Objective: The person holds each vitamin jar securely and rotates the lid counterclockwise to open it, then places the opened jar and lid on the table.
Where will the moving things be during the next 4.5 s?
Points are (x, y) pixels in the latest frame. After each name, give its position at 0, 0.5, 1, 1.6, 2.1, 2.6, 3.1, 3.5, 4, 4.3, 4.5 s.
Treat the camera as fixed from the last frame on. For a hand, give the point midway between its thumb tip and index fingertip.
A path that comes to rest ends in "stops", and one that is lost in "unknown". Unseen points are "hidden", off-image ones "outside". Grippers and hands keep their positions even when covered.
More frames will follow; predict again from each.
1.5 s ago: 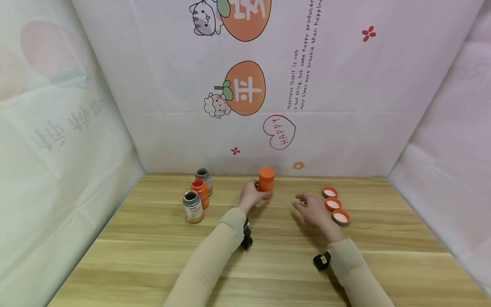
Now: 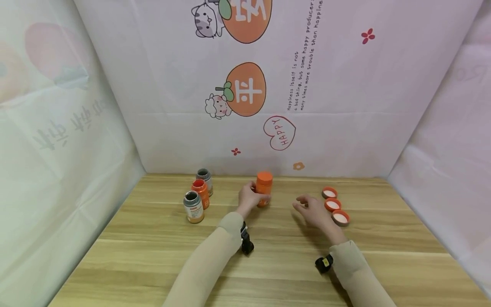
orange vitamin jar: (264, 191) (263, 195) (263, 196) (260, 200) (258, 205) (259, 214) (259, 219) (261, 223) stops
orange jar lid: (265, 177) (267, 181) (271, 186) (269, 192) (269, 198) (271, 206) (274, 213) (276, 218) stops
left hand: (269, 193) (268, 197) (268, 200) (265, 203) (263, 209) (265, 217) (266, 221) (267, 226) stops
right hand: (299, 201) (300, 201) (298, 202) (294, 203) (288, 204) (283, 202) (276, 205) (273, 209) stops

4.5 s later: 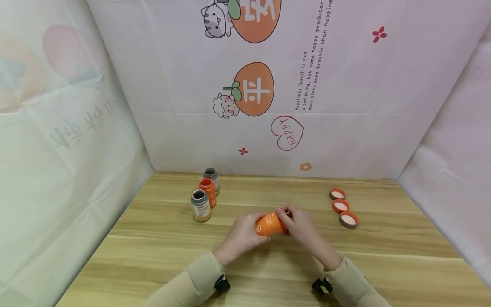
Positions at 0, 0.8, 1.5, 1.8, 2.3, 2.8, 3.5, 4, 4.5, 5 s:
right hand: (281, 212) (283, 212) (283, 214) (284, 213) (284, 214) (290, 209) (290, 213) (291, 215) (289, 220) (291, 221)

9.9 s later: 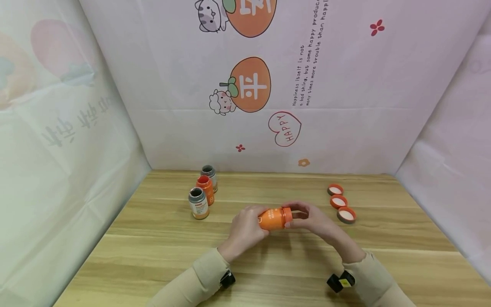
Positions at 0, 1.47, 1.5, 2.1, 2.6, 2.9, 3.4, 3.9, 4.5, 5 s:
right hand: (288, 216) (290, 207) (290, 207) (290, 211) (290, 212) (290, 213) (290, 216) (292, 206) (290, 211) (290, 214)

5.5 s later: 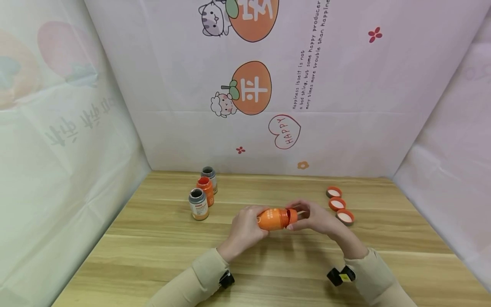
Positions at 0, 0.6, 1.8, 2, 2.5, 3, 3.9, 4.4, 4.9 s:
orange vitamin jar: (271, 219) (270, 217) (250, 211) (247, 212) (239, 212) (231, 214) (216, 219) (208, 220) (199, 220)
orange jar lid: (292, 217) (294, 217) (313, 220) (316, 222) (327, 224) (333, 227) (344, 229) (348, 231) (352, 231)
left hand: (274, 221) (273, 220) (256, 216) (254, 216) (245, 214) (238, 216) (222, 218) (214, 219) (205, 221)
right hand: (292, 217) (296, 216) (312, 220) (317, 223) (328, 224) (336, 227) (348, 229) (354, 234) (358, 233)

